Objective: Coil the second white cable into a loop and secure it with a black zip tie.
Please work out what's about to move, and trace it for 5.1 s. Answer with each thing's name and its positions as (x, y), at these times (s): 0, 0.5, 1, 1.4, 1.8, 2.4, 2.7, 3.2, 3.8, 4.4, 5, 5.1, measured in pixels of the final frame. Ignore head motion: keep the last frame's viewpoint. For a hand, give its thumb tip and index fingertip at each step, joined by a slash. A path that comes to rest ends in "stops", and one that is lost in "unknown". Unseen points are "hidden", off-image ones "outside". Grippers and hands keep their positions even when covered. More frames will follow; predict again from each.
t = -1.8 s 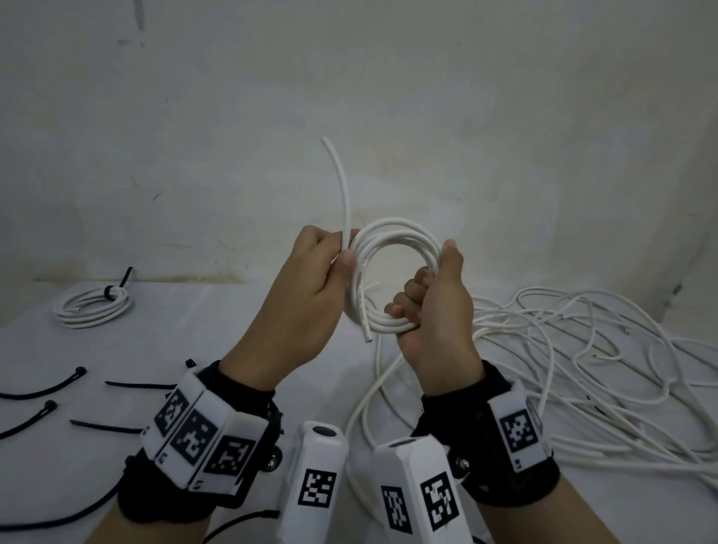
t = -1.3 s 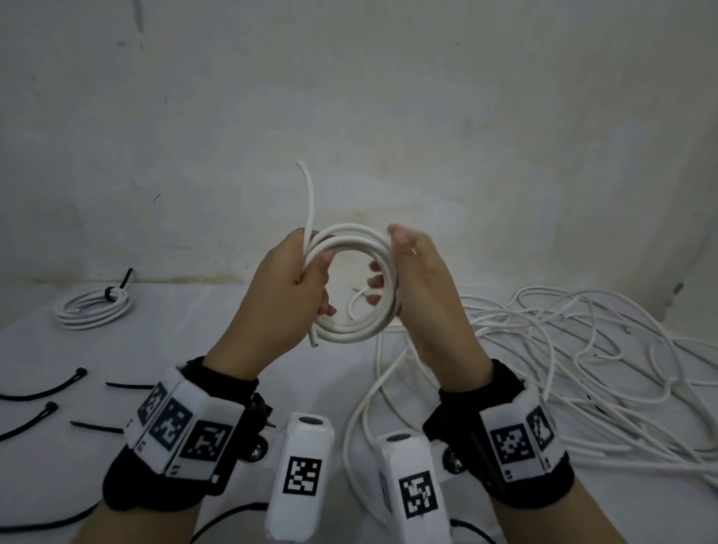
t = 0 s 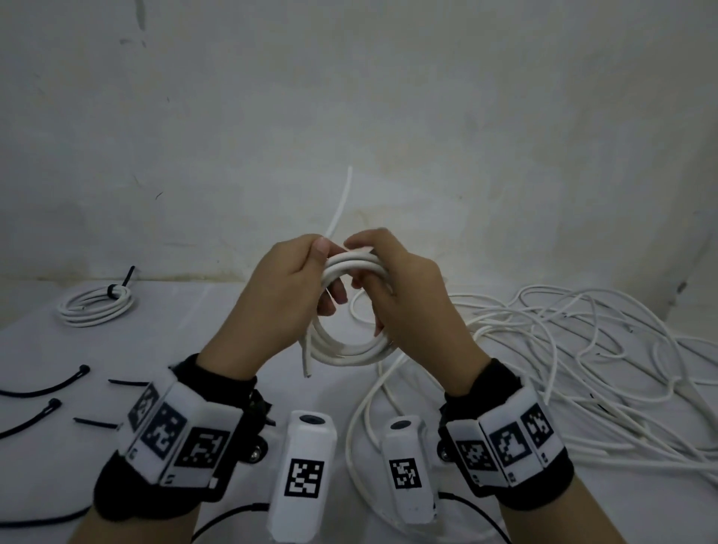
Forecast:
white cable (second coil): (351, 305) (352, 310) (357, 294) (350, 294) (344, 293) (343, 289) (343, 283) (358, 302) (368, 298) (371, 300) (383, 289) (382, 288)
left hand: (321, 231)/(351, 265) (349, 231)/(345, 285) (363, 253)/(356, 242) (361, 239)/(350, 241) (356, 237)/(345, 240) (347, 229)/(334, 243) (336, 224)/(325, 240) (363, 239)/(346, 259) (343, 226)/(370, 278) (350, 318)/(364, 238) (367, 291)/(368, 232) (367, 284)/(365, 229)
right hand: (363, 263)/(350, 242) (351, 269)/(335, 227) (370, 253)/(367, 253) (353, 257)/(351, 264) (347, 261)/(346, 267) (346, 290)/(350, 283) (345, 272)/(340, 271) (372, 237)/(346, 271) (390, 224)/(373, 273) (390, 224)/(375, 273) (415, 215)/(382, 248) (401, 224)/(382, 223)

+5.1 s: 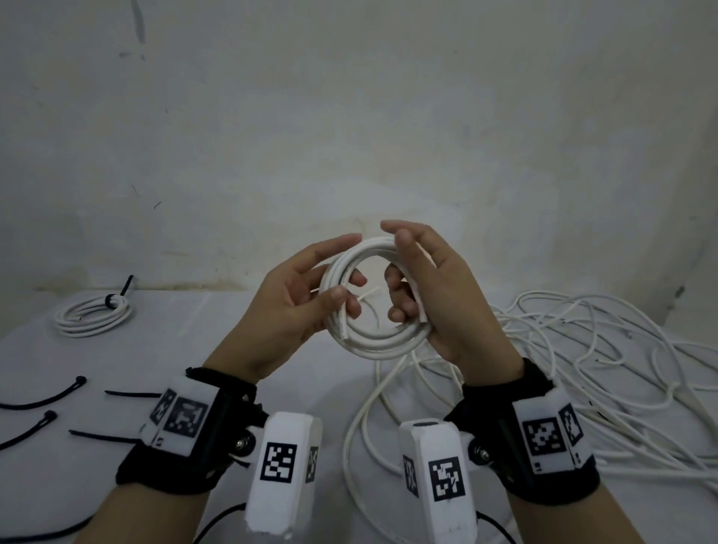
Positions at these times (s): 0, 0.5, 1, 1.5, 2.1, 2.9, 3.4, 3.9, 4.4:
white cable (second coil): (377, 297) (374, 302) (359, 308) (351, 316) (361, 315) (378, 304) (388, 303) (375, 290) (353, 305)
left hand: (362, 294)/(360, 238) (339, 258)/(365, 237) (326, 268)/(338, 274) (319, 254)/(347, 276) (347, 273)/(358, 259) (367, 318)/(373, 253) (380, 308)/(384, 260) (347, 275)/(365, 247) (323, 289)/(338, 267)
right hand: (395, 234)/(377, 232) (384, 262)/(367, 255) (368, 269)/(350, 263) (376, 281)/(352, 281) (355, 268)/(351, 275) (379, 247)/(375, 267) (388, 249)/(387, 268) (415, 226)/(389, 276) (389, 232)/(386, 290)

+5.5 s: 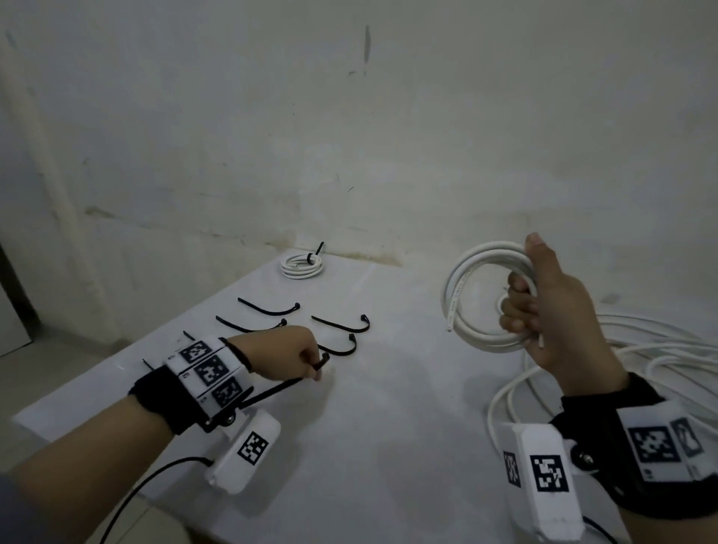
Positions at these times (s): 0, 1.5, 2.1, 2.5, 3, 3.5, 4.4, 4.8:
white cable (second coil): (491, 296) (524, 364) (518, 368) (511, 373) (527, 396) (524, 396) (521, 405) (528, 406)
black zip tie: (278, 388) (541, 311) (535, 307) (533, 313) (552, 343) (532, 352) (534, 356) (539, 356)
left hand: (321, 368)/(319, 373) (538, 343)/(521, 329) (525, 323)/(512, 311) (529, 321)/(498, 340) (552, 350)/(518, 360) (543, 349)/(515, 359) (538, 358)/(512, 368) (545, 353)/(516, 365)
right hand: (530, 232)/(522, 285) (550, 308)/(528, 336) (548, 314)/(516, 330) (536, 319)/(518, 340) (556, 327)/(570, 322) (536, 341)/(537, 334) (547, 337)/(540, 334) (550, 337)/(544, 330)

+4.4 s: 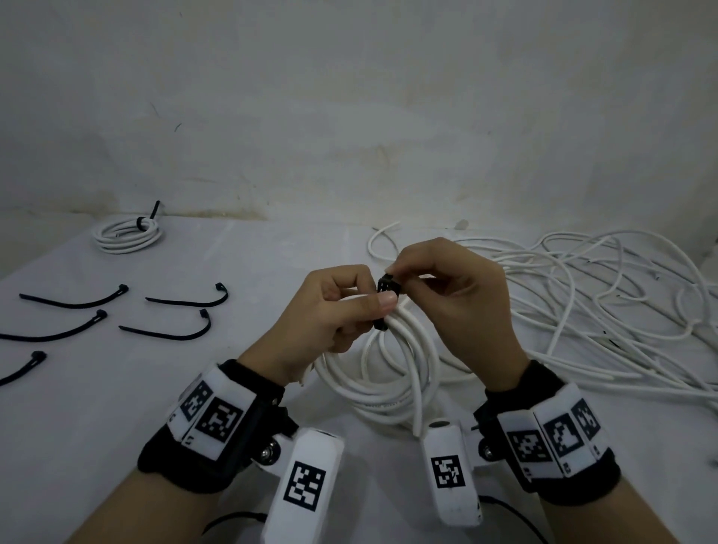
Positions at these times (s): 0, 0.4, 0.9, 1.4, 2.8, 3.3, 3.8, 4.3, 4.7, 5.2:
white cable (second coil): (378, 354) (383, 354) (378, 354) (372, 348) (391, 365) (369, 304) (370, 298) (368, 298) (381, 333) (390, 345)
black zip tie: (385, 298) (387, 297) (379, 301) (375, 300) (415, 289) (353, 236) (356, 236) (361, 237) (388, 266) (411, 275)
left hand: (392, 298)/(365, 317) (395, 292)/(368, 312) (389, 292)/(361, 312) (390, 293)/(366, 313) (416, 306)/(398, 304) (335, 237)/(362, 244) (347, 246)/(358, 236) (345, 258)/(371, 237) (363, 280)/(389, 260) (374, 290)/(402, 285)
right hand: (402, 273)/(393, 271) (405, 272)/(396, 267) (392, 282)/(387, 274) (389, 281)/(378, 269) (429, 240)/(432, 241) (393, 274)/(371, 258) (395, 261)/(373, 240) (388, 269)/(371, 244) (392, 267)/(397, 251) (418, 258)/(426, 265)

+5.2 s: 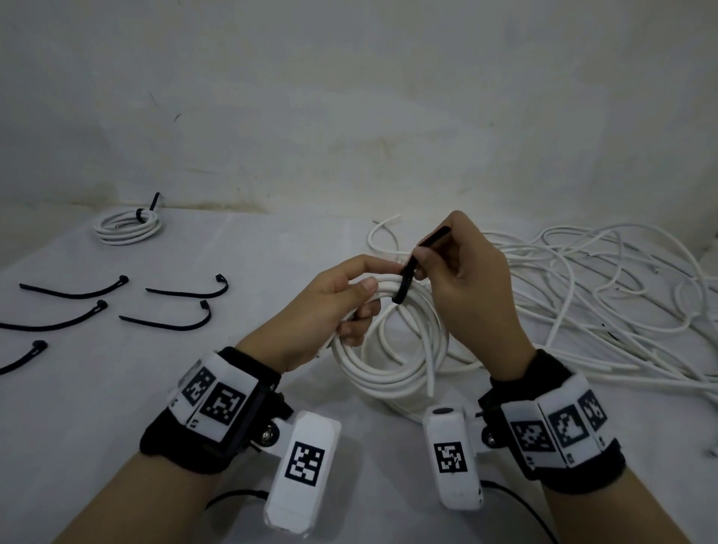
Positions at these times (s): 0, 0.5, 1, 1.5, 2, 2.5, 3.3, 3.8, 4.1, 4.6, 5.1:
white cable (second coil): (390, 334) (356, 292) (356, 296) (365, 295) (378, 288) (392, 281) (375, 301) (390, 338) (395, 338) (361, 279) (325, 255)
black zip tie: (412, 265) (352, 224) (359, 231) (363, 224) (380, 216) (398, 208) (361, 234) (398, 274) (407, 265) (358, 212) (322, 191)
left hand: (374, 279)/(402, 275) (327, 248)/(354, 234) (331, 250)/(358, 238) (335, 246)/(365, 233) (350, 262)/(379, 231) (379, 301)/(371, 216) (357, 251)/(375, 231) (385, 283)/(403, 268) (386, 284)/(405, 272) (339, 242)/(348, 225) (304, 246)/(323, 231)
right hand: (418, 248)/(427, 255) (406, 309)/(390, 287) (386, 324)/(378, 306) (376, 305)/(384, 305) (412, 237)/(385, 249) (423, 231)/(399, 242) (393, 251)/(375, 264) (395, 262)/(394, 260) (402, 248)/(407, 251) (390, 223)/(377, 259) (357, 207)/(343, 235)

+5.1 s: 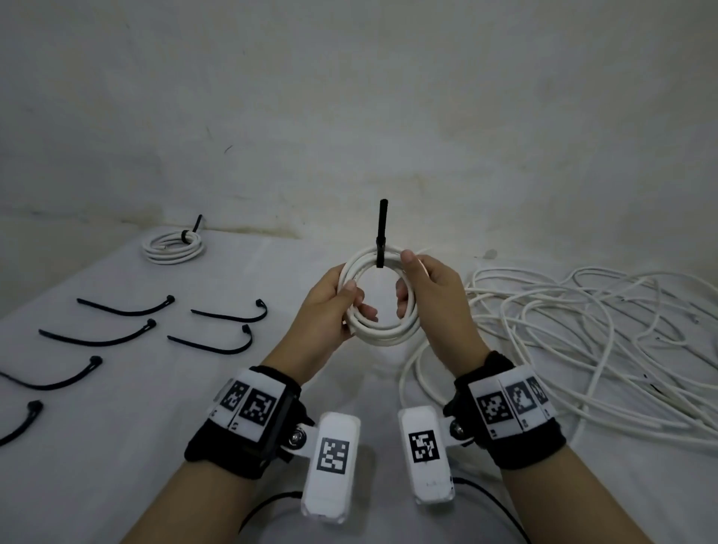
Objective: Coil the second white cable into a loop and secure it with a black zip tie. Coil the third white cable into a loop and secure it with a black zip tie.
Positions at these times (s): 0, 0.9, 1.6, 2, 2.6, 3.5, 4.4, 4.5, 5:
white cable (second coil): (380, 295) (244, 253) stops
black zip tie: (381, 236) (248, 224) (250, 225) stops
white cable (third length): hidden (462, 289) (462, 289) (462, 289) (466, 291) (528, 220) (418, 302) (409, 309) (427, 254)
left hand: (352, 281)/(371, 268) (225, 238)/(229, 244) unknown
right hand: (406, 248)/(391, 273) (358, 319)/(353, 306) (358, 321)/(350, 307) (357, 320)/(351, 309) (454, 288)/(453, 281) (532, 235)/(525, 242) (458, 291)/(424, 297) (451, 290)/(411, 301) (436, 238)/(431, 211)

